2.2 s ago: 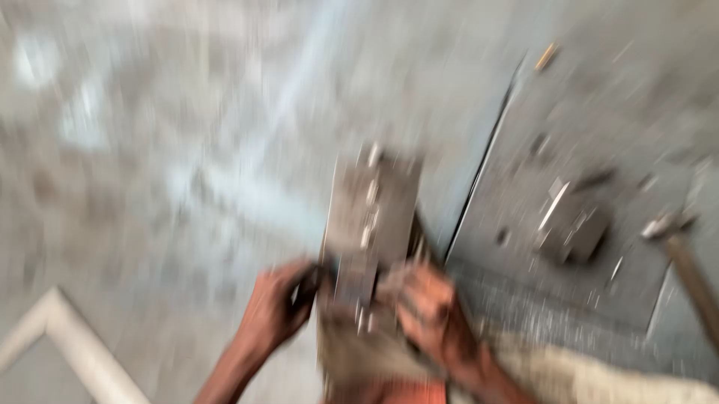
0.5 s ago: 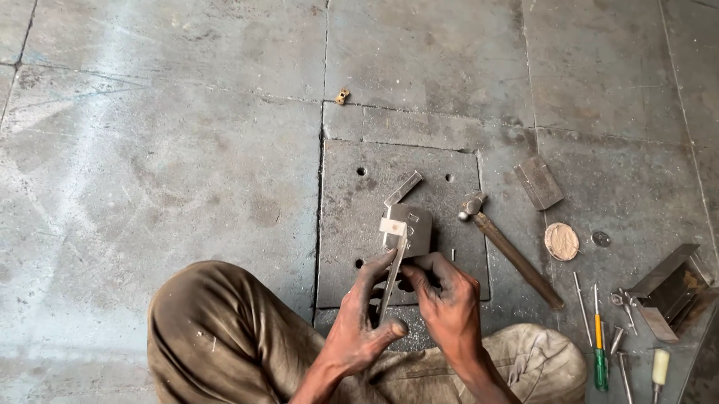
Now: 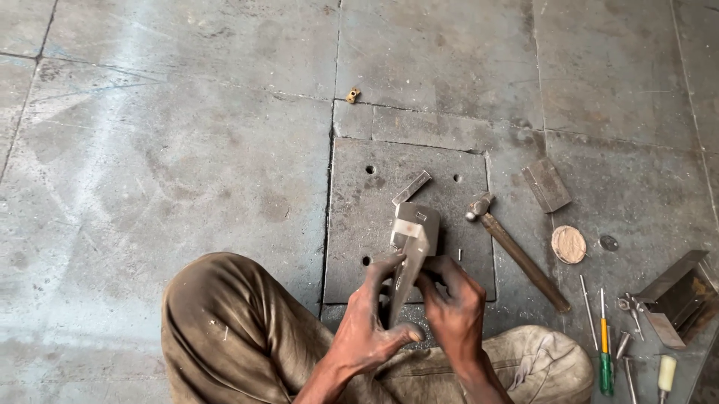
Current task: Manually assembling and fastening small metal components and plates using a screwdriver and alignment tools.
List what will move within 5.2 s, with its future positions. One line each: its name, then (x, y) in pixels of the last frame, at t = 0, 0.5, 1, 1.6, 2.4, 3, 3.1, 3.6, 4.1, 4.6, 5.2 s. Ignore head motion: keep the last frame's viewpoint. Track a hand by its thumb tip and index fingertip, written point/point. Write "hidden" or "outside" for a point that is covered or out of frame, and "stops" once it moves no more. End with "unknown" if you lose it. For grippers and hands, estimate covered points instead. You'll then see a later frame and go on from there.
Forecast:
dark rectangular metal lock plate: (407, 275) (397, 290) (402, 306) (407, 302) (405, 305) (400, 313) (398, 315) (397, 304) (394, 309) (394, 307) (401, 308)
small silver screw: (460, 255) (460, 255) (460, 255) (460, 255) (460, 255) (437, 279) (433, 283) (411, 307) (402, 312) (399, 313) (407, 311)
left hand: (420, 336)/(395, 256) (397, 317)/(402, 273) (361, 278)/(422, 294) (377, 277)/(413, 279) (424, 312)/(402, 264) (358, 274)/(423, 279) (349, 272)/(425, 275) (351, 278)/(411, 285) (361, 288)/(407, 300) (368, 288)/(404, 278) (366, 293)/(413, 295)
right hand: (424, 272)/(425, 265) (425, 269)/(424, 285) (414, 274)/(424, 263) (431, 279)/(421, 257) (422, 270)/(410, 283) (463, 260)/(472, 253) (463, 262)/(469, 251) (433, 320)/(432, 313) (414, 323)/(408, 310) (418, 329)/(413, 309) (418, 321)/(417, 310)

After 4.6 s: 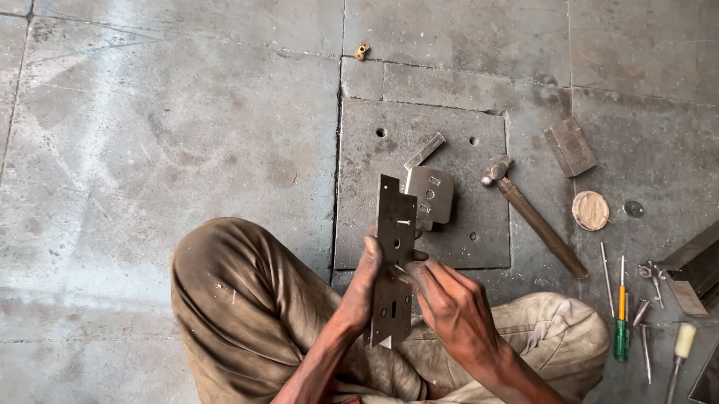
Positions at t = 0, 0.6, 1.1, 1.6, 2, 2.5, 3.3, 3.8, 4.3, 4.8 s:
small silver screw: (403, 222) (411, 226) (410, 226) (409, 225) (416, 230) (416, 226) (412, 230) stops
small silver screw: (399, 269) (408, 268) (403, 269) (411, 271) (418, 273) (428, 275) (407, 274) (412, 277) (416, 280) (407, 277)
left hand: (367, 244)/(405, 235) (365, 249)/(414, 252) (374, 244)/(400, 233) (375, 247)/(403, 231) (385, 259)/(402, 224) (354, 239)/(412, 242) (368, 251)/(415, 247) (372, 258)/(416, 242) (357, 247)/(420, 242) (373, 256)/(410, 239)
right hand: (419, 285)/(413, 265) (418, 278)/(418, 266) (418, 274)/(412, 265) (410, 269)/(412, 268) (409, 266)/(407, 266) (436, 281)/(429, 270) (418, 286)/(418, 272) (412, 278)/(412, 278) (431, 293)/(428, 280) (423, 292)/(417, 275)

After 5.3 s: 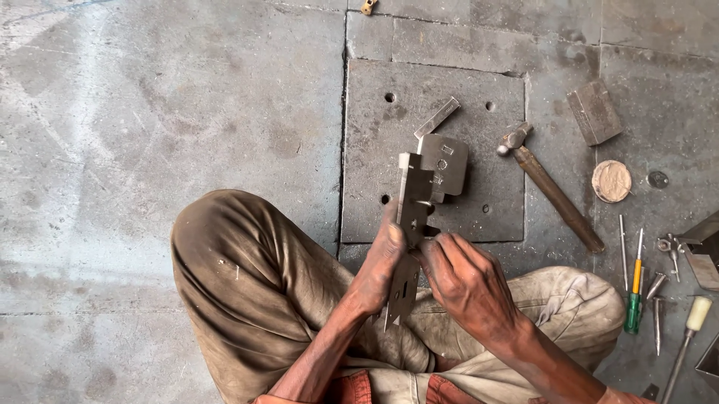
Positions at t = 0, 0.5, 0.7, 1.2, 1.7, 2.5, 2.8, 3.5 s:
small silver screw: hidden hidden hidden (420, 253) (443, 249) (419, 247) (421, 247) hidden
left hand: (390, 230)/(409, 197) (389, 227)/(413, 200) (392, 232)/(415, 196) (376, 219)/(436, 216) (359, 210)/(424, 214) (373, 213)/(428, 220) (376, 213)/(427, 225) (370, 214)/(420, 220)
right hand: (433, 259)/(429, 242) (423, 246)/(428, 244) (422, 244)/(423, 242) (434, 254)/(434, 264) (451, 260)/(448, 246) (429, 262)/(428, 247) (426, 253)/(436, 246) (430, 253)/(439, 245)

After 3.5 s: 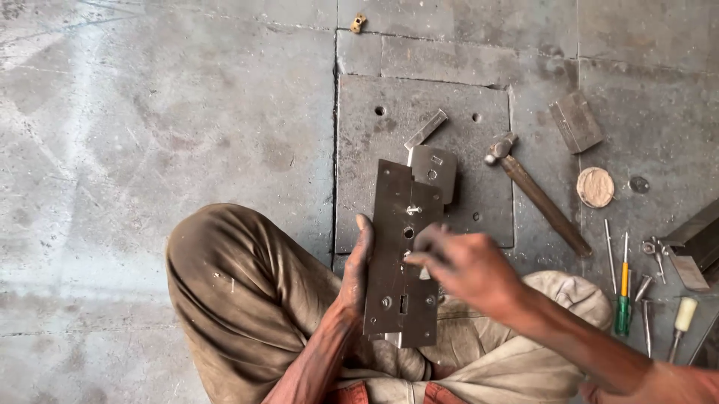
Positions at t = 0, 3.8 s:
dark rectangular metal lock plate: (404, 254) (450, 255)
left hand: (358, 221)/(407, 227) (409, 268)/(417, 192)
right hand: (418, 259)/(427, 251) (477, 289)/(462, 275)

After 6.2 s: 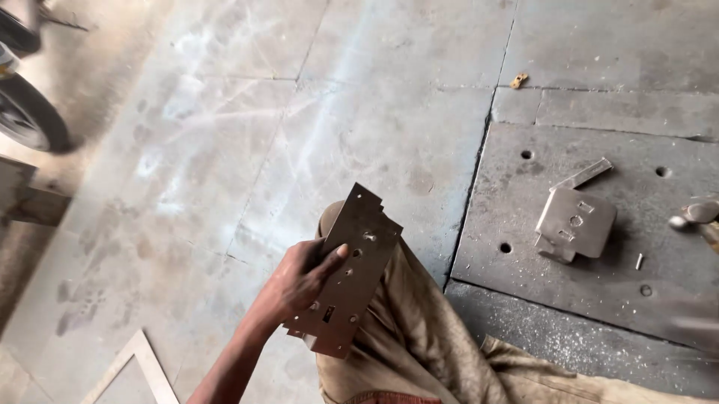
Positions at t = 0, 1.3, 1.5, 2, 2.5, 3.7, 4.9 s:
dark rectangular metal lock plate: (346, 272) (320, 276) (326, 287) (333, 281) (340, 268) (339, 281) (332, 275)
small silver screw: (370, 237) (338, 259) (347, 262) (353, 264) (354, 254) (353, 266) (346, 264)
T-handle tap wrench: hidden (291, 293) (284, 277) (302, 291) (255, 258) (332, 312) (345, 318)
left hand: (343, 247)/(335, 264) (315, 277)/(315, 276) (318, 278)/(327, 279) (323, 283)/(329, 288) (324, 295)/(327, 273) (320, 301)/(323, 278) (314, 306)/(321, 275)

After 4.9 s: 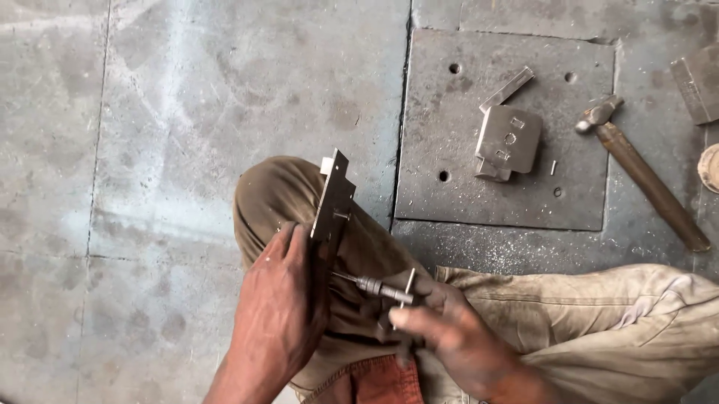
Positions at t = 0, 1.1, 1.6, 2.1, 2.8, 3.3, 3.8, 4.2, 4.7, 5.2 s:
dark rectangular metal lock plate: (327, 233) (388, 282) (481, 269) (485, 259) (409, 244) (427, 243) (431, 246) (413, 238) (422, 238) (421, 239)
small silver screw: (342, 215) hidden hidden hidden (417, 184) (441, 195) (449, 200) (430, 198) (439, 206) (440, 204)
small silver screw: (553, 167) (553, 167) (553, 167) (553, 167) (483, 211) (428, 246) (429, 250) (436, 255) (440, 260) (444, 265)
T-handle tap wrench: (384, 291) hidden hidden hidden (562, 185) (590, 222) stops
left hand: (315, 277)/(314, 237) (390, 387)/(357, 219) (447, 370)/(415, 199) (449, 362)/(421, 208) (333, 221)/(366, 226) (368, 224)/(436, 240) (383, 236)/(443, 248) (370, 244)/(431, 215) (380, 255)/(437, 216) (378, 246)/(439, 220)
right hand: (397, 311)/(379, 299) (415, 385)/(410, 330) (460, 293)/(462, 275) (458, 286)/(456, 266) (560, 175)/(561, 156) (443, 261)/(438, 247) (434, 263)/(439, 244) (441, 265)/(440, 242) (459, 255)/(459, 267) (446, 271)/(444, 253)

